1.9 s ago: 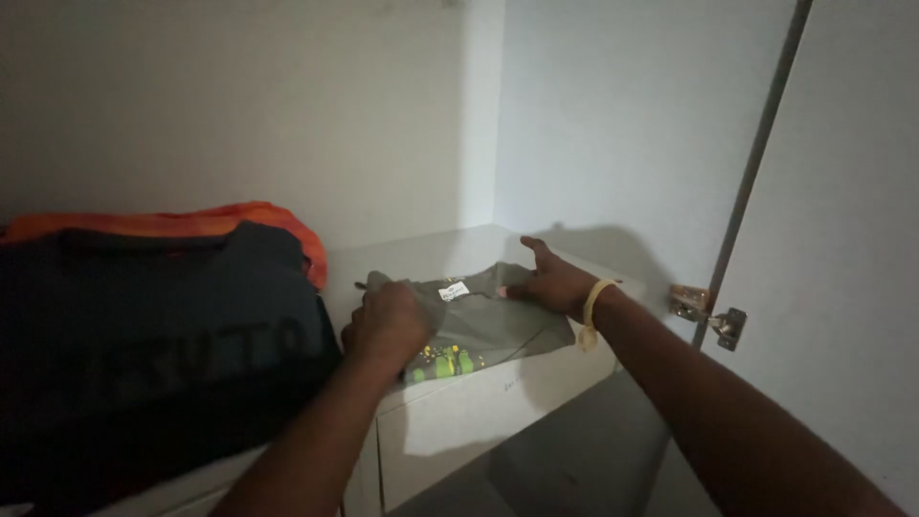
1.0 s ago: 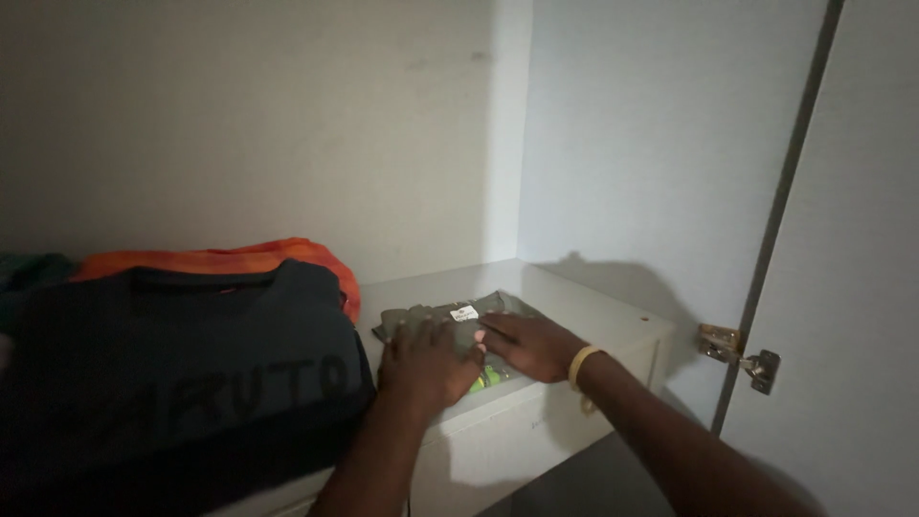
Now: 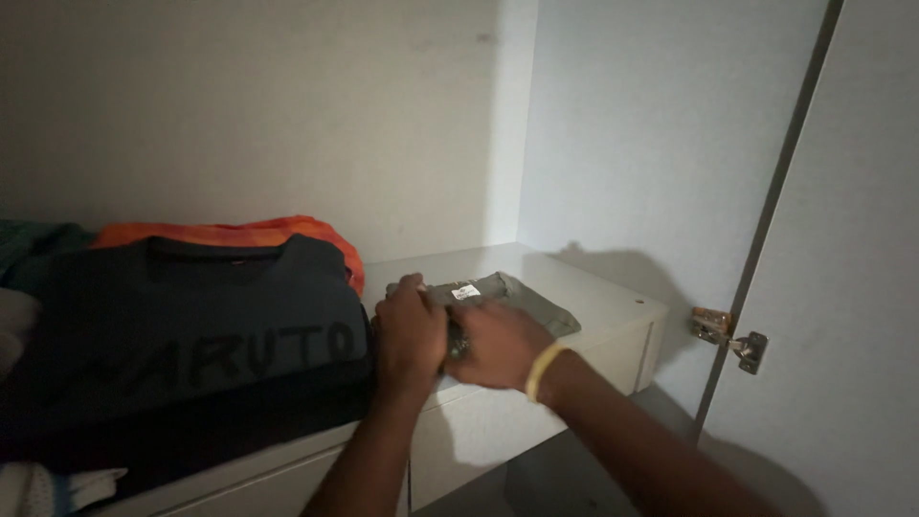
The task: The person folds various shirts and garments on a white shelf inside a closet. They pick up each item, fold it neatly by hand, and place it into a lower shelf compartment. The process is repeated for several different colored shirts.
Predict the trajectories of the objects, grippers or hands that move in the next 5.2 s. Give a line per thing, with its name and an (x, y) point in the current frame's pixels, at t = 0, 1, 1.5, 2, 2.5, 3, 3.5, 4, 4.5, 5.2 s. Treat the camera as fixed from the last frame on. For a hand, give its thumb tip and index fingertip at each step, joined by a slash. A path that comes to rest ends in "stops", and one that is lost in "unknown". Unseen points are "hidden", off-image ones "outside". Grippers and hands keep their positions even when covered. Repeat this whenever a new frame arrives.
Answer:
olive green printed T-shirt: (481, 313) (491, 290) (487, 254) (447, 250) (437, 235) (467, 271) (489, 307) (482, 296) (480, 302) (478, 302)
left hand: (427, 296)/(419, 280) (427, 300)/(412, 281) (433, 282)/(413, 273) (389, 258)/(418, 274) (382, 250)/(403, 260) (415, 275)/(358, 262) (435, 310)/(415, 278) (483, 323)/(453, 300) (480, 328)/(437, 299) (484, 322)/(441, 294)
right hand: (454, 368)/(452, 331) (485, 273)/(471, 268) (497, 232)/(447, 197) (444, 207)/(411, 156) (425, 179)/(406, 131) (507, 223)/(495, 190) (522, 293)/(525, 270) (475, 313)/(461, 290) (501, 301)/(504, 275) (439, 291)/(458, 275)

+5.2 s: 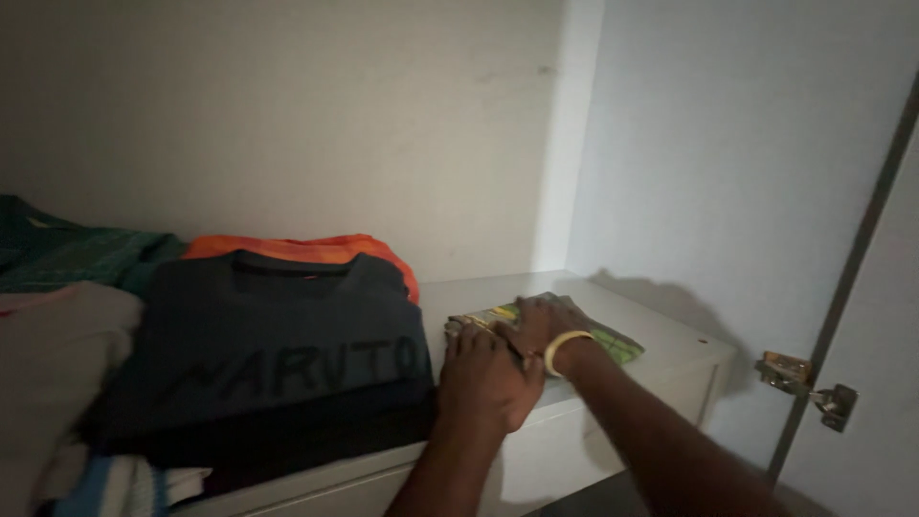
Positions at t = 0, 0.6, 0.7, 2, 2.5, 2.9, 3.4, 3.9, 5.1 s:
olive green printed T-shirt: (528, 336) (515, 338) (512, 336) (522, 346) (551, 334) (568, 305) (573, 291) (514, 274) (309, 309)
left hand: (537, 358)/(492, 326) (512, 365)/(483, 341) (513, 362)/(483, 348) (476, 359)/(465, 317) (480, 365)/(482, 321) (506, 343)/(489, 331) (502, 244)/(478, 225) (413, 164)/(396, 146) (191, 247)/(158, 263)
right hand: (488, 321)/(507, 306) (506, 335)/(509, 307) (500, 331)/(524, 328) (539, 423)/(534, 371) (583, 318)/(574, 308) (611, 252)/(611, 246) (651, 206)/(643, 224) (613, 188)/(601, 216) (345, 225)/(367, 255)

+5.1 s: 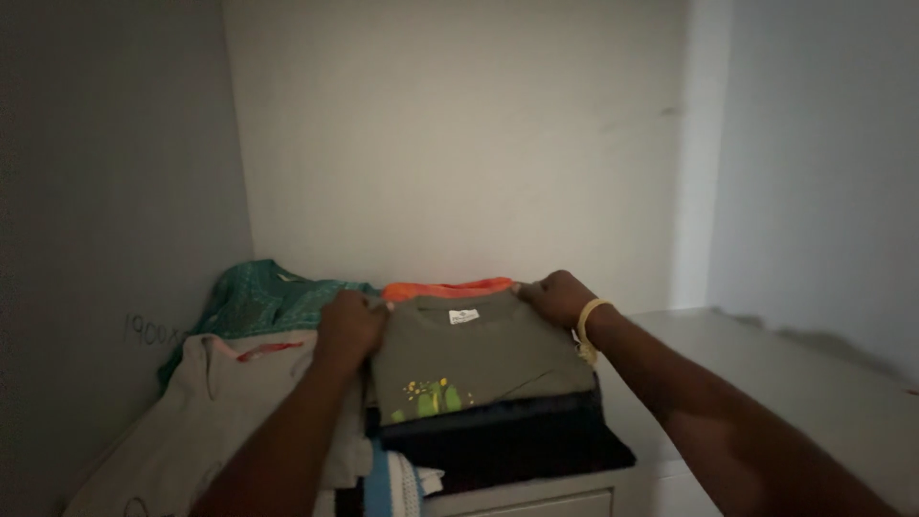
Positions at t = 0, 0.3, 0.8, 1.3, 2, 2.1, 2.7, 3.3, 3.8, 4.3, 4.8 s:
olive green printed T-shirt: (477, 356) (480, 364) (472, 353) (476, 373) (451, 385) stops
left hand: (392, 307)/(368, 319) (410, 310)/(377, 303) (450, 373)/(454, 348) (496, 405)/(438, 368) (316, 419)/(313, 376) (256, 443)/(276, 395) (242, 437)/(244, 396) (256, 377)/(250, 349) (253, 377)/(250, 353) (262, 373)/(254, 345) (414, 403)/(428, 372)
right hand: (515, 284)/(531, 308) (513, 307)/(537, 309) (491, 346)/(486, 326) (507, 385)/(502, 351) (392, 426)/(395, 382) (336, 449)/(345, 392) (244, 461)/(262, 407) (271, 369)/(289, 333) (278, 371)/(286, 344) (393, 356)/(411, 326) (420, 378)/(413, 344)

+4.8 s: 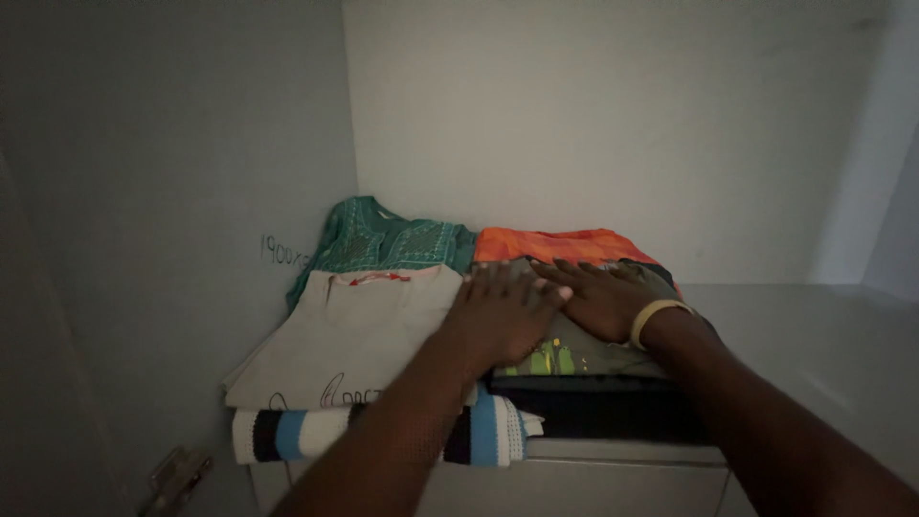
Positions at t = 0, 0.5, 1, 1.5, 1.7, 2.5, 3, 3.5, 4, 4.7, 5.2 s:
olive green printed T-shirt: (582, 319) (582, 319) (576, 306) (597, 303) (615, 304) (588, 307) (585, 315) (630, 316) (789, 314) (869, 320) (872, 355)
left hand: (551, 313)/(560, 287) (555, 311)/(544, 281) (532, 363)/(532, 329) (534, 320)/(522, 304) (556, 297)/(533, 276) (528, 282)/(483, 268) (534, 298)/(520, 267) (585, 304)/(554, 253) (753, 284)/(712, 230) outside (852, 332)/(799, 322)
right hand: (550, 293)/(539, 262) (565, 291)/(557, 261) (662, 365)/(656, 311) (632, 376)/(645, 361) (598, 390)/(604, 342) (656, 319)/(676, 222) (620, 283)/(617, 254) (673, 293)/(665, 268) (818, 297)/(810, 292) (818, 359)/(795, 345) (897, 329)/(917, 289)

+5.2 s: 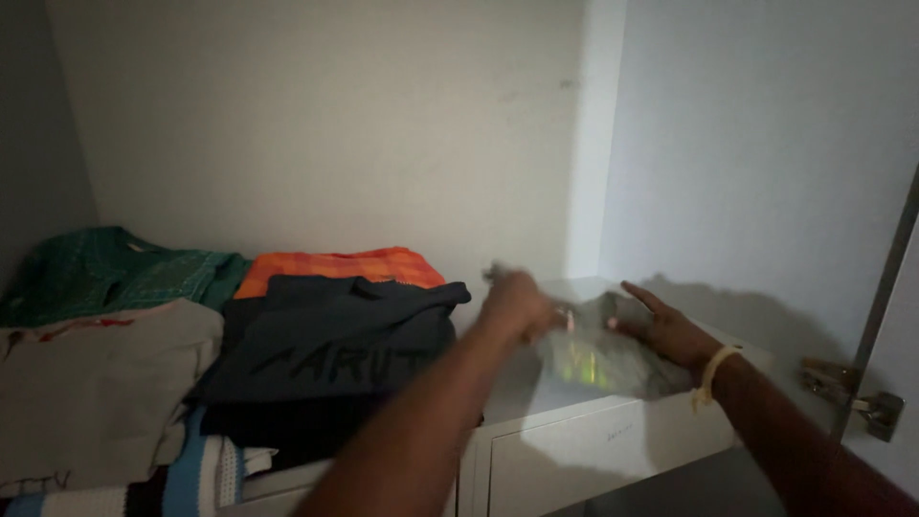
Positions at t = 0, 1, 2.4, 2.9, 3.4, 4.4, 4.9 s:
olive green printed T-shirt: (596, 345) (584, 359) (583, 345) (585, 349) (588, 363) (618, 374) (622, 380)
left hand: (572, 326)/(540, 322) (609, 379)/(552, 340) (589, 363)/(572, 364) (570, 360)/(542, 359) (580, 370)/(560, 370) (594, 359)/(547, 361) (596, 362)/(580, 343)
right hand: (607, 319)/(622, 284) (611, 366)/(604, 343) (595, 339)/(625, 342) (608, 360)/(603, 345) (581, 348)/(582, 334) (654, 344)/(650, 327) (665, 364)/(681, 325)

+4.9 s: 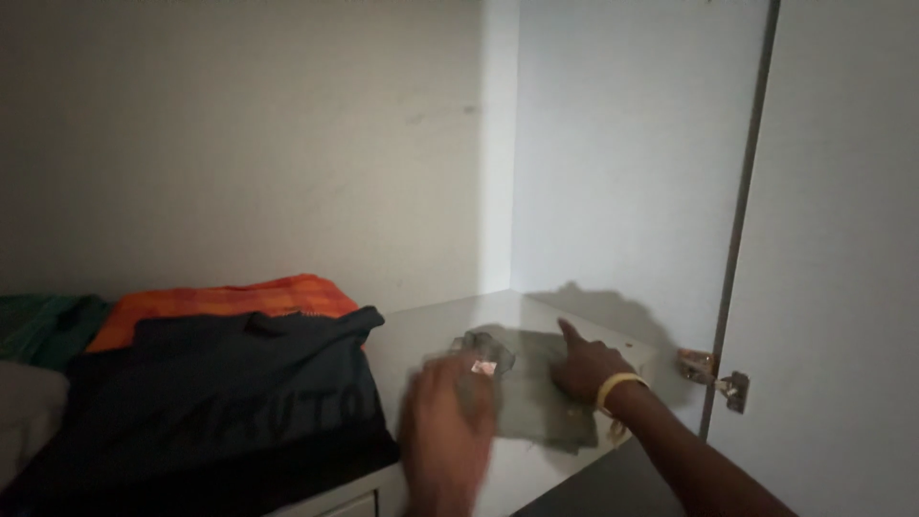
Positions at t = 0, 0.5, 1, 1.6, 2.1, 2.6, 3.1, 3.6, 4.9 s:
olive green printed T-shirt: (520, 388) (493, 388) (492, 390) (494, 420) (514, 458) (565, 484) outside outside outside
left hand: (487, 379)/(470, 360) (560, 412)/(479, 430) (519, 401)/(428, 390) (472, 428)/(412, 388) (491, 484)/(439, 408) (531, 478)/(481, 404) outside/(590, 513) outside outside
right hand: (556, 368)/(569, 327) (569, 407)/(565, 393) (564, 353)/(567, 382) (569, 377)/(557, 380) (565, 407)/(555, 368) (636, 467)/(622, 418) outside outside outside

